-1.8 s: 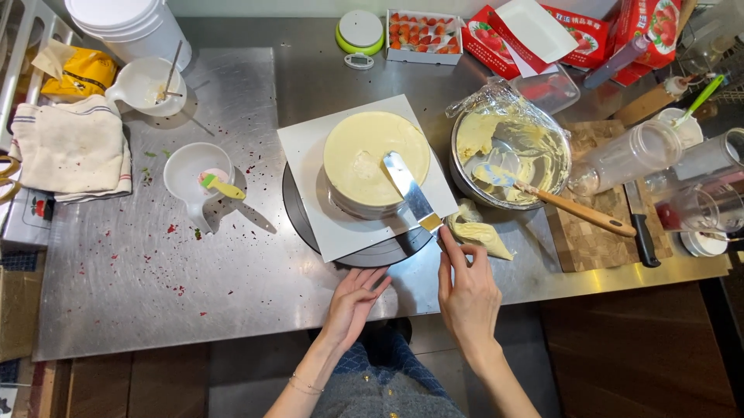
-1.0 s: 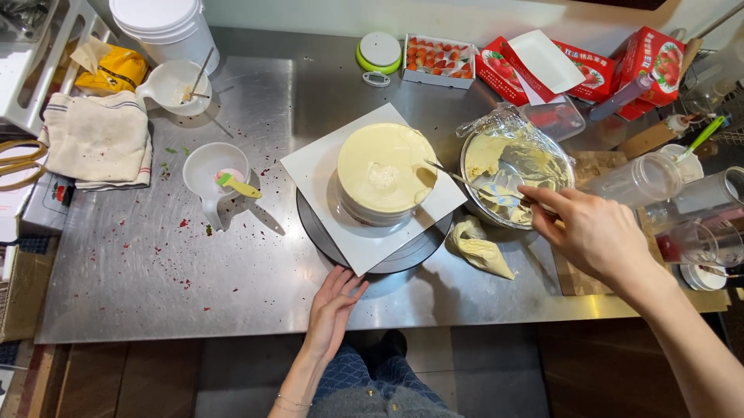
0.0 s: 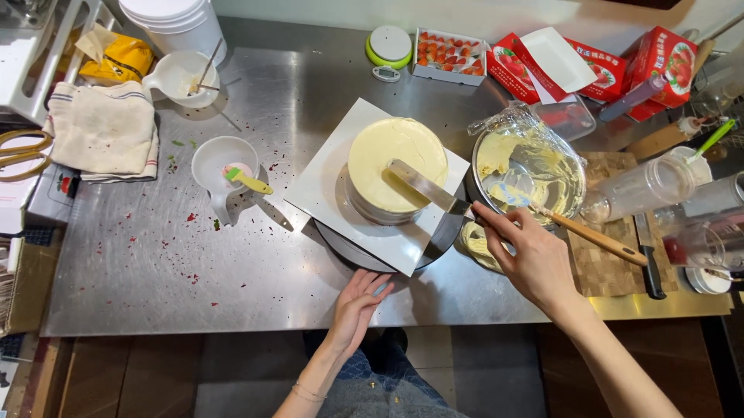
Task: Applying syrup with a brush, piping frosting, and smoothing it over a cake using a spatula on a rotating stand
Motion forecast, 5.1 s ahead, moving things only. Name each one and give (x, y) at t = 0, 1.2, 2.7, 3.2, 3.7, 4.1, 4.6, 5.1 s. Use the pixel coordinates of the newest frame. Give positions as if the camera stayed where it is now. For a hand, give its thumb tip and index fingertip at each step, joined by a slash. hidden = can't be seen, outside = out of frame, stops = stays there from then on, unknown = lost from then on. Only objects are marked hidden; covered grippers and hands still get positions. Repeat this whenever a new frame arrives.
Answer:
metal offset spatula: (453, 204) (405, 180) (425, 188) (420, 181) (417, 168) (418, 165) (426, 158) (429, 164)
frosted cake on white square board: (395, 172) (388, 179) (395, 194) (391, 189) (391, 183) (395, 177) (399, 176) (404, 177)
left hand: (377, 296)/(371, 281) (341, 291)/(345, 256) (340, 294)/(341, 258) (294, 252)/(304, 229) (267, 235)/(311, 227) (267, 250)/(314, 235) (244, 233)/(288, 207) (273, 267)/(312, 237)
right hand: (487, 232)/(476, 205) (430, 184)/(420, 173) (443, 217)/(446, 193) (442, 205)/(441, 179) (444, 189)/(433, 164) (450, 179)/(436, 165) (462, 165)/(446, 154) (466, 167)/(442, 152)

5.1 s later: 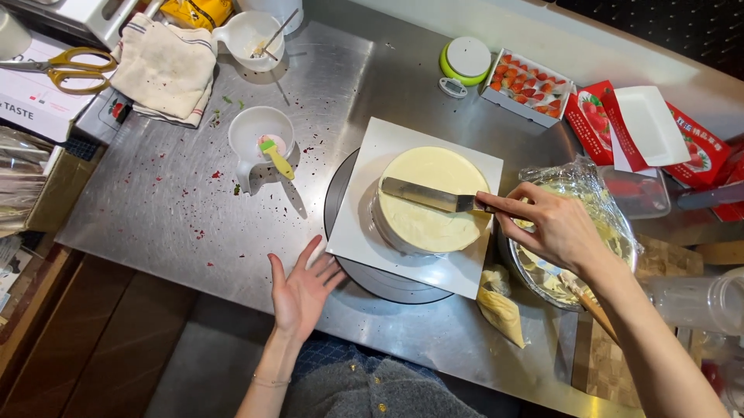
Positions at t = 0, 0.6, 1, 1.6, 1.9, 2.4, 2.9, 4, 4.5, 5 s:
metal offset spatula: (460, 202) (472, 237) (487, 206) (463, 238) (487, 226) (452, 210) (445, 226) (464, 188) (444, 195) (452, 220)
frosted cake on white square board: (430, 206) (428, 212) (426, 213) (427, 212) (421, 214) (417, 213) (412, 207) (409, 198) (412, 198) (416, 195)
left hand: (268, 255)/(319, 235) (297, 266)/(330, 248) (297, 276)/(333, 253) (289, 278)/(330, 252) (267, 258)/(308, 232) (300, 293)/(342, 269) (274, 287)/(317, 258) (273, 269)/(313, 243) (264, 261)/(307, 232) (272, 273)/(310, 249)
right hand: (499, 218)/(479, 193) (516, 252)/(494, 227) (523, 232)/(515, 206) (498, 257)/(484, 233) (528, 247)/(516, 228) (486, 227)/(474, 210) (482, 238)/(466, 221) (496, 209)/(490, 191) (476, 212)/(464, 195) (490, 230)/(475, 217)

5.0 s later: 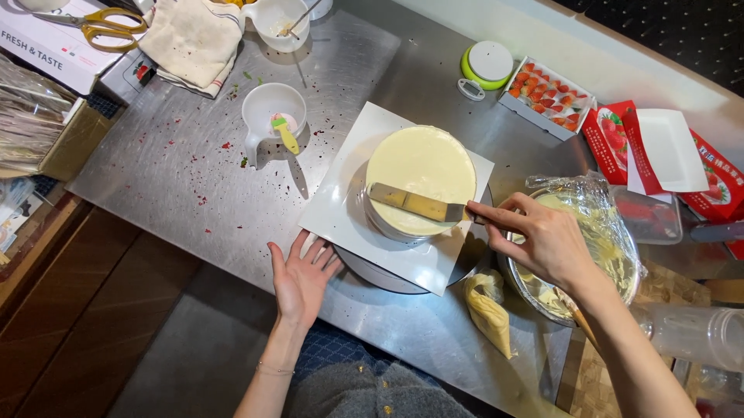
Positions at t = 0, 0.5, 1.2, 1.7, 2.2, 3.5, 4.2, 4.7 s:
metal offset spatula: (450, 212) (545, 261) (497, 278) (491, 257) (497, 241) (504, 219) (553, 226) outside
frosted cake on white square board: (418, 187) (414, 188) (407, 193) (393, 194) (404, 195) stops
left hand: (266, 243)/(307, 228) (262, 218)/(303, 201) (276, 226)/(327, 240) (318, 149)/(356, 136) (344, 167)/(366, 143) (462, 119)/(431, 134) (479, 334)/(465, 327) outside
right hand: (486, 227)/(474, 212) (595, 291)/(575, 258) (462, 307)/(459, 294) (455, 261)/(449, 257) (467, 242)/(457, 241) (474, 231)/(462, 230) (515, 230)/(504, 219) outside

